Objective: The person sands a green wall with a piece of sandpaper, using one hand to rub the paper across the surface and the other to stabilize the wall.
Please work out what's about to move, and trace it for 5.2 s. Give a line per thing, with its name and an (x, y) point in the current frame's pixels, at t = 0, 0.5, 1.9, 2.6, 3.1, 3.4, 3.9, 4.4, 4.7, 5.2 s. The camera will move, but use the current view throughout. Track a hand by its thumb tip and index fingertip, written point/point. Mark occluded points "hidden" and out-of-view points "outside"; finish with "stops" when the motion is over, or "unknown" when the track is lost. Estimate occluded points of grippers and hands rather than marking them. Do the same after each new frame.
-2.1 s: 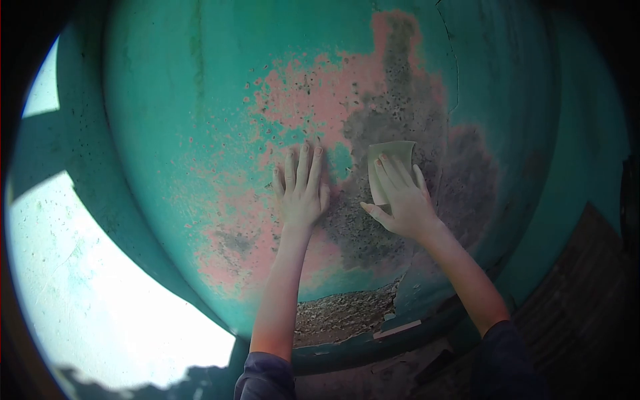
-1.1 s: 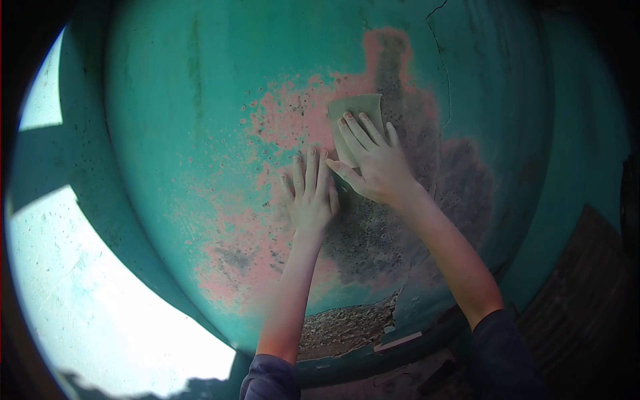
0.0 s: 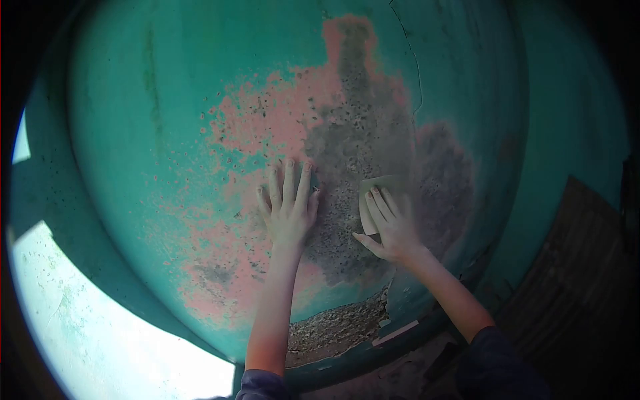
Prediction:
sheet of sandpaper: (383, 204) (416, 212) (428, 257) (446, 235) (447, 225) (433, 253) (431, 258) (427, 260) (422, 264) (430, 243)
left hand: (312, 194)/(308, 165) (319, 202)/(300, 176) (410, 245)/(402, 221) (408, 246)/(401, 222) unknown
right hand: (362, 232)/(374, 191) (393, 227)/(411, 200) (409, 269)/(428, 249) (425, 242)/(445, 228) (426, 234)/(445, 218) (416, 260)/(432, 247) (419, 263)/(429, 252) (413, 266)/(425, 253) (407, 274)/(418, 255) (418, 256)/(423, 234)

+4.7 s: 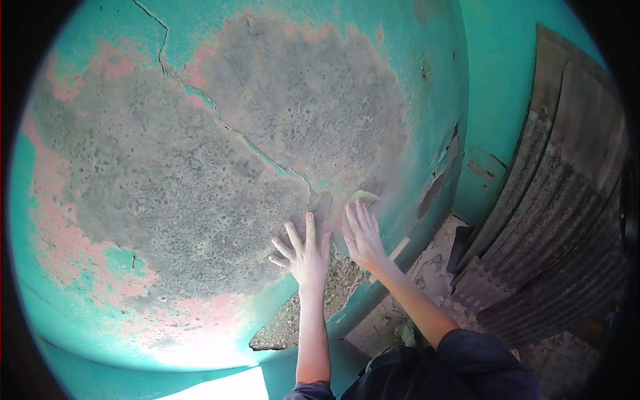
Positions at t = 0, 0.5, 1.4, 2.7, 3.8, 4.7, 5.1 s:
sheet of sandpaper: (360, 213) (354, 185) (357, 183) (356, 198) (313, 261) (312, 264) (316, 268)
left hand: (330, 237)/(307, 215) (333, 236)/(308, 216) (345, 227)/(313, 209) (317, 266)/(290, 245) (284, 286)/(255, 275) stops
right hand: (346, 233)/(349, 205) (346, 209)/(337, 179) (352, 203)/(336, 178) (343, 217)/(345, 188) (301, 277)/(304, 254) (309, 282)/(297, 264) (310, 285)/(300, 265)

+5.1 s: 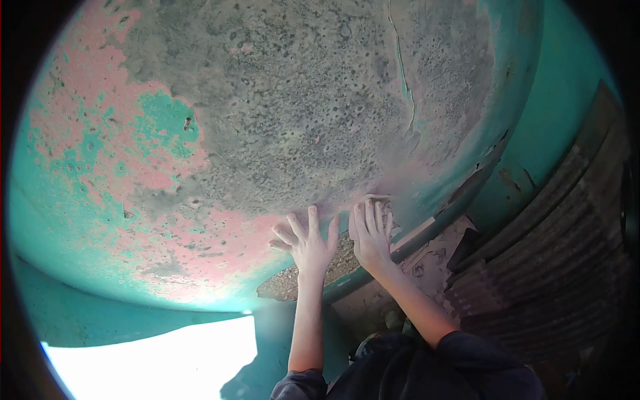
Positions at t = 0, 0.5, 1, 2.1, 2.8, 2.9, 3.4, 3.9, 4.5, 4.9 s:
sheet of sandpaper: (372, 213) (371, 204) (375, 212) (344, 205) (345, 215) (346, 212) (344, 208) (354, 197) (365, 169) (412, 159)
left hand: (334, 223)/(310, 205) (334, 224)/(310, 205) (335, 222)/(312, 203) (320, 260)/(287, 246) (325, 261)/(292, 246) unknown
right hand: (359, 231)/(357, 206) (354, 222)/(358, 195) (358, 229)/(362, 205) (331, 227)/(328, 197) (328, 237)/(330, 203) (330, 235)/(331, 201) (323, 234)/(330, 197) (334, 220)/(343, 185) (346, 201)/(350, 162) (386, 169)/(407, 140)

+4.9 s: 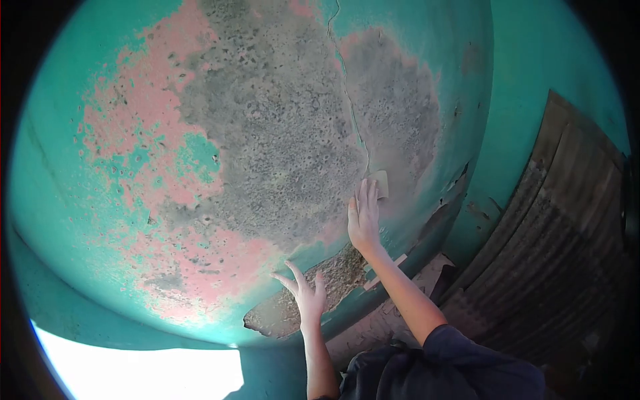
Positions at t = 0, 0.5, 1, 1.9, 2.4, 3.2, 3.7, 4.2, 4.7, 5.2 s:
sheet of sandpaper: (370, 194) (374, 191) (379, 187) (359, 182) (340, 175) (256, 194) (246, 192) (241, 197) (239, 191) (254, 201)
left hand: (320, 274)/(286, 261) (352, 230)/(322, 210) (358, 218)/(327, 201) (355, 226)/(329, 209) (337, 245)/(307, 232) (249, 261)/(211, 253) (254, 246)/(218, 245) stops
right hand: (350, 203)/(366, 180) (355, 209)/(365, 182) (368, 206)/(368, 177) (355, 207)/(345, 175) (339, 202)/(329, 168) (263, 222)/(236, 196) (244, 223)/(225, 190) (241, 231)/(223, 196) (240, 224)/(220, 191) (256, 228)/(237, 195)

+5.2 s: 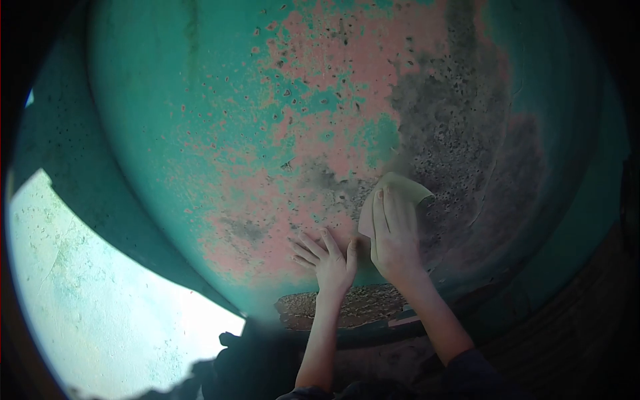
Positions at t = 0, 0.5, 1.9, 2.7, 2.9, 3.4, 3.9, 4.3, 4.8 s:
sheet of sandpaper: (393, 205) (391, 188) (378, 203) (384, 246) (396, 203) (425, 184) (444, 165) (444, 106) (428, 76)
right hand: (378, 229)/(382, 192) (371, 217)/(378, 177) (363, 230)/(366, 192) (369, 263)/(373, 234) (373, 228)/(385, 191) (400, 212)/(414, 173) (421, 193)/(431, 154) (429, 143)/(428, 97) (420, 115)/(407, 68)

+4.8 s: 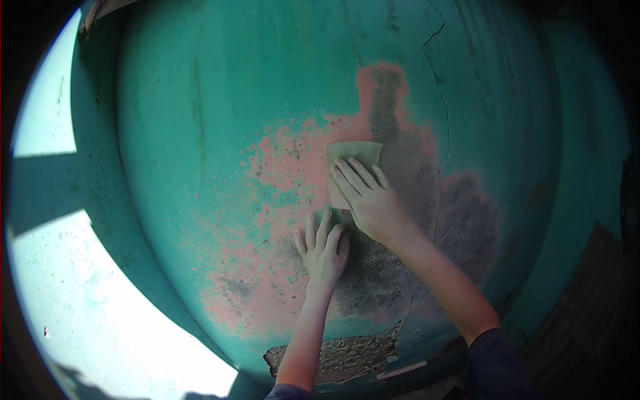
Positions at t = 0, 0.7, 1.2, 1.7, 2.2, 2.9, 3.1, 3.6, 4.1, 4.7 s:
sheet of sandpaper: (353, 174) (354, 165) (358, 166) (367, 182) (359, 193) (360, 195) (361, 195) (352, 181) (361, 193) (370, 206)
left hand: (342, 235)/(339, 225) (343, 234)/(339, 224) (342, 234)/(338, 224) (341, 235)/(338, 224) (304, 242)/(297, 215) (304, 245)/(291, 218) unknown
right hand: (350, 202)/(337, 171) (353, 194)/(340, 162) (355, 193)/(342, 162) (365, 206)/(352, 176) (358, 214)/(343, 186) unknown

